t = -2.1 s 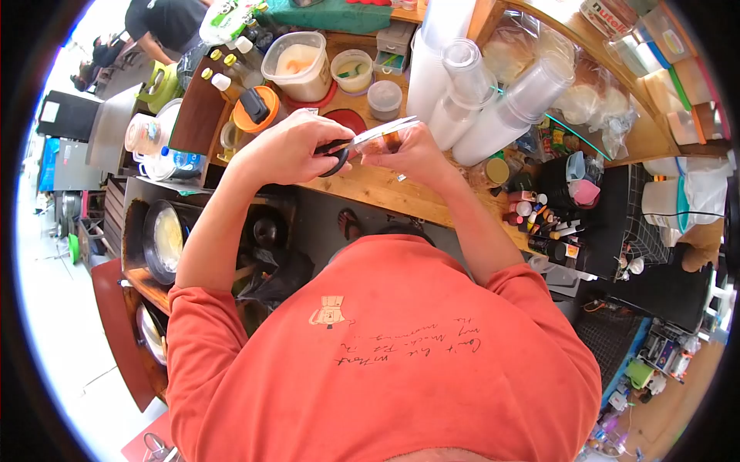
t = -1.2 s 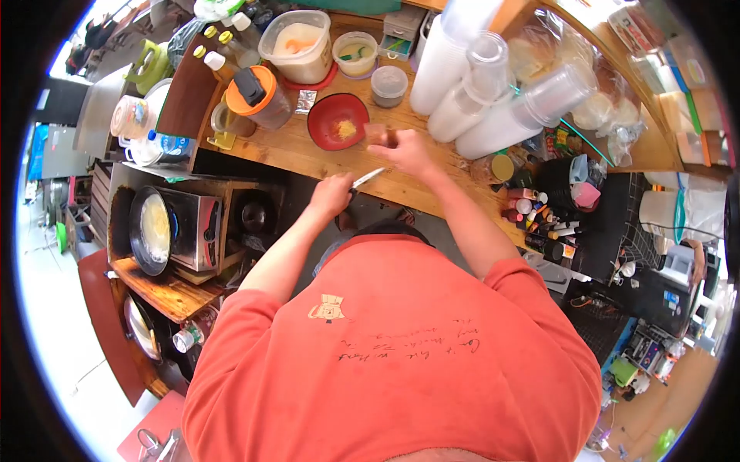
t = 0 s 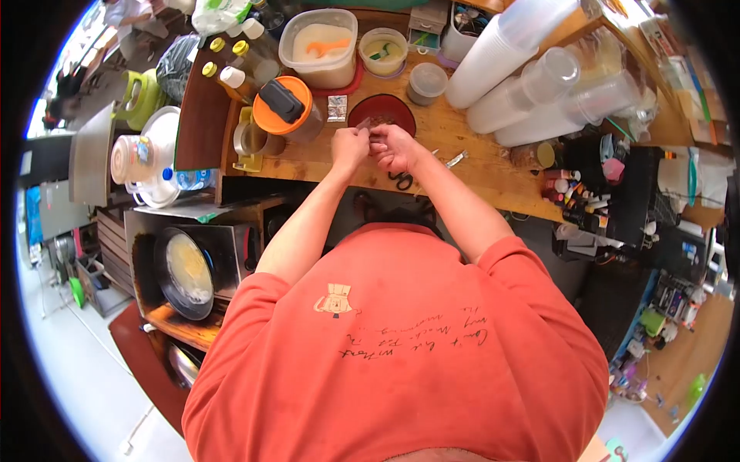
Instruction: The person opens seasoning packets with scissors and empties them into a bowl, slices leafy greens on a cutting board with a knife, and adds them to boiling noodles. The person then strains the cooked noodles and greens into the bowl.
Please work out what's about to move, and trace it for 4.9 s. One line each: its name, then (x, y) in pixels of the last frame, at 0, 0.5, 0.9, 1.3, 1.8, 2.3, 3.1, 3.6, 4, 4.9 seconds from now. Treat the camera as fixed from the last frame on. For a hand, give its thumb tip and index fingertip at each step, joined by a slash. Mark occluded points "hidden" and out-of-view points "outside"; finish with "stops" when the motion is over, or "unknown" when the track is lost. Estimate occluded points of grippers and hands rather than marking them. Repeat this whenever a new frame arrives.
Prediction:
clear seasoning oil packet: (367, 126) (374, 118) (380, 114) (379, 116) (383, 115) (378, 114) (381, 111) (381, 112) (387, 120) (392, 121)
left hand: (366, 129)/(365, 140) (371, 123)/(366, 135) (379, 120)/(377, 133) (378, 122)/(373, 133) (385, 127)/(376, 132) (389, 123)/(379, 130) (378, 117)/(370, 122) (374, 112)/(369, 115) (378, 119)/(373, 118) (383, 125)/(378, 126)
right hand: (371, 130)/(376, 138) (376, 129)/(379, 133) (377, 123)/(381, 127) (377, 125)/(380, 126) (382, 123)/(386, 126) (377, 120)/(375, 119) (378, 115)/(375, 117) (375, 122)/(376, 127) (398, 114)/(399, 107) (399, 118)/(394, 118)

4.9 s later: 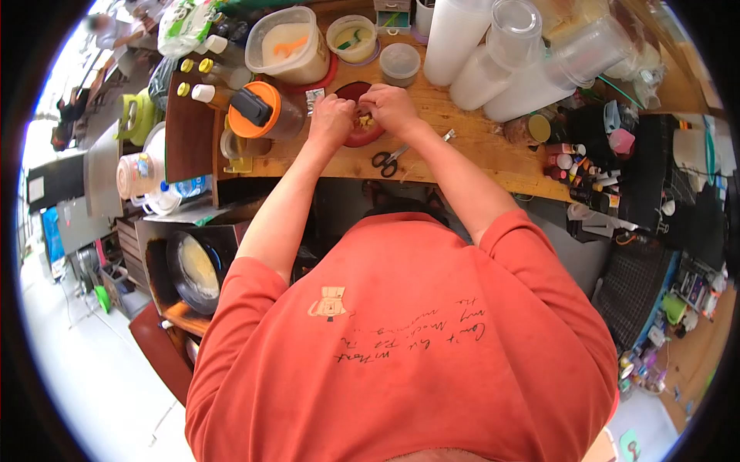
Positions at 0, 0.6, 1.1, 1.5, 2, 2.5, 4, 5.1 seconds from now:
clear seasoning oil packet: (361, 110) (355, 114) (359, 114) (360, 110) (352, 111) (354, 113) (321, 123) (310, 235)
silver seasoning packet: (314, 99) (314, 99) (314, 99) (314, 99) (314, 99) (314, 99) (308, 108) (307, 227)
left hand: (353, 114)/(348, 116) (348, 117)/(344, 124) (354, 119)/(353, 116) (355, 116)/(353, 115) (347, 115)/(342, 118) (348, 115)/(344, 118) (310, 124)/(307, 128) (311, 242)/(313, 243)
right hand: (366, 105)/(361, 106) (363, 112)/(364, 112) (364, 112)/(361, 112) (363, 107)/(360, 105) (362, 111)/(359, 112) (363, 110)/(359, 112) (385, 111)/(396, 112) (389, 221)/(405, 216)

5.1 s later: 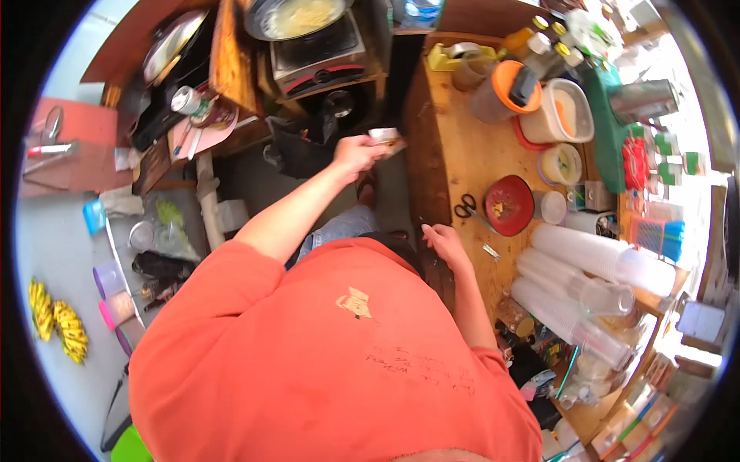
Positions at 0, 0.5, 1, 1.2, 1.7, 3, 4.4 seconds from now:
clear seasoning oil packet: (392, 147) (307, 122) hidden hidden hidden hidden hidden
silver seasoning packet: (383, 136) (309, 123) hidden hidden hidden hidden hidden
metal tongs: (49, 185) (49, 185) (49, 185) (49, 185) (50, 173) (81, 94) (257, 10)
left hand: (384, 149)/(381, 150) (298, 122)/(298, 122) (294, 126)/(296, 126) (206, 168)/(214, 154) (35, 179)/(35, 177) unknown
right hand: (423, 226)/(426, 239) (317, 131)/(322, 126) (323, 138)/(325, 135) (332, 149)/(339, 146) (319, 131)/(322, 131) (369, 171)/(375, 175) (416, 216)/(413, 215)

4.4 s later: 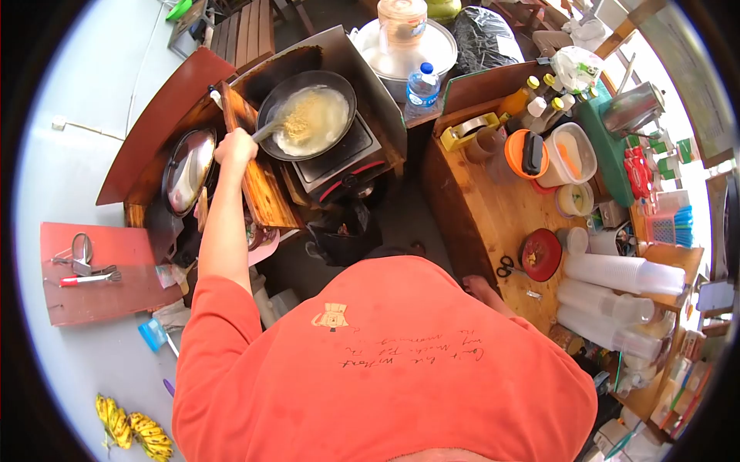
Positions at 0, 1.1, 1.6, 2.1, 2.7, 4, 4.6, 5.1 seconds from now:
cut-off packet strip: (533, 295) (533, 295) (533, 295) (533, 295) (533, 295) (512, 288) hidden hidden
metal tongs: (267, 129) (120, 195) (74, 294) (90, 303) stops
left hand: (247, 148)/(243, 145) (124, 236)/(124, 234) (68, 313)/(69, 309) (78, 308)/(76, 301) (265, 255)/(271, 253) (510, 289)/(507, 283) (498, 295)/(493, 290) (335, 239)/(334, 238)
right hand: (463, 279)/(460, 279) (423, 261)/(423, 259) (386, 252)/(385, 251) (384, 252)/(385, 252) (414, 324)/(416, 322) (416, 355)/(416, 351) (495, 423)/(495, 387) (491, 386)/(495, 347)

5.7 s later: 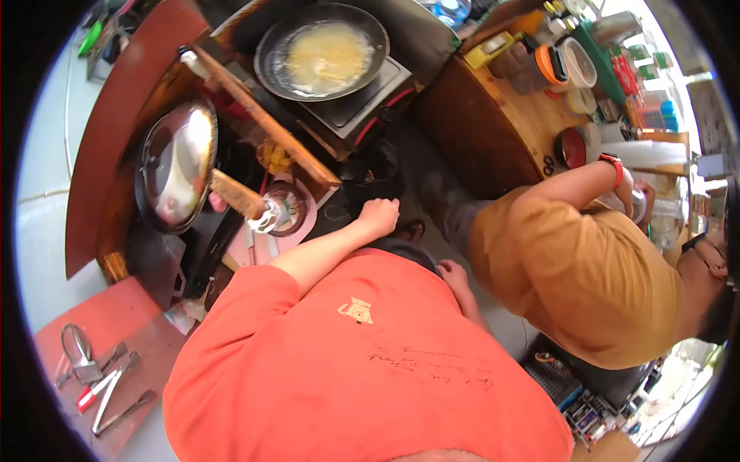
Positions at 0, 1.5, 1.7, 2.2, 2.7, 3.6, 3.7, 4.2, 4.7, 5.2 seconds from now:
green and white can: (268, 214) (268, 214) (268, 214) (268, 214) (268, 214) (268, 214) (268, 214) (269, 208) (224, 291) (225, 321)
brown-lidded Goldenfil jar: (287, 209) (287, 209) (287, 209) (287, 209) (287, 209) (287, 209) (287, 209) (287, 209) (285, 203) (301, 253)
leafy green stalk: hidden hidden hidden hidden (272, 347) (263, 319) (285, 289) (326, 233) (313, 228) (344, 267)
clear plastic bag of greens: hidden (272, 375) (270, 377) (275, 357) (260, 361) (241, 374) (241, 374) (241, 374) (241, 374) hidden
left hand: (393, 215)/(390, 205) (308, 362)/(307, 358) (304, 367)/(298, 361) (298, 322)/(298, 319) (275, 354)/(274, 352) (252, 327)/(248, 314) (252, 300)/(246, 287) (275, 228)/(244, 218) (226, 295)/(210, 300) (238, 317)/(222, 321)
right hand: (438, 266)/(440, 262) (288, 355)/(281, 363) (290, 345)/(292, 345) (285, 339)/(287, 338) (278, 333)/(279, 331) (269, 326)/(262, 316) (286, 301)/(289, 294) (303, 222)/(314, 225) (293, 216)/(299, 213) (325, 267)/(324, 256)

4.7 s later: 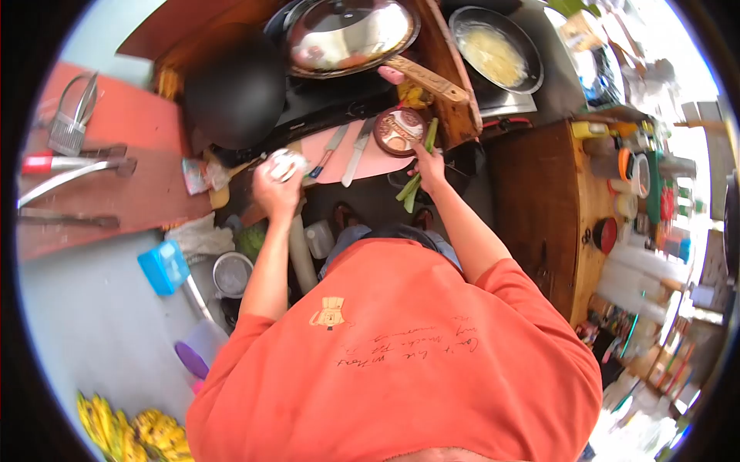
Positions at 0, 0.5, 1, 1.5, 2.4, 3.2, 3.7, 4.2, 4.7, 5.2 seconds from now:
green and white can: (286, 167) (275, 191) hidden hidden hidden hidden hidden hidden hidden hidden
brown-lidded Goldenfil jar: (400, 132) (404, 174) (572, 282) (587, 290) (568, 307) (514, 252) (506, 248) (540, 280) (547, 256) hidden
leafy green stalk: (421, 164) (446, 205) (579, 309) (593, 311) (572, 329) (525, 277) (498, 287) (467, 320) stops
wooden cabinet door: hidden (530, 307) (530, 307) (530, 307) hidden (527, 291) (511, 302) (484, 306) stops
left hand: (297, 168)/(274, 161) (304, 192)/(282, 186) (590, 276)/(578, 269) (609, 293)/(600, 278) (570, 276)/(563, 267) (530, 253)/(525, 249) (523, 253)/(520, 251) (546, 286)/(543, 283) (555, 264)/(554, 261) (559, 262)/(558, 261)
right hand: (414, 143)/(414, 145) (436, 194)/(434, 186) (587, 300)/(576, 302) (603, 305)/(592, 306) (580, 322)/(574, 319) (529, 275)/(528, 273) (499, 283)/(498, 281) (470, 312)/(472, 310) stops

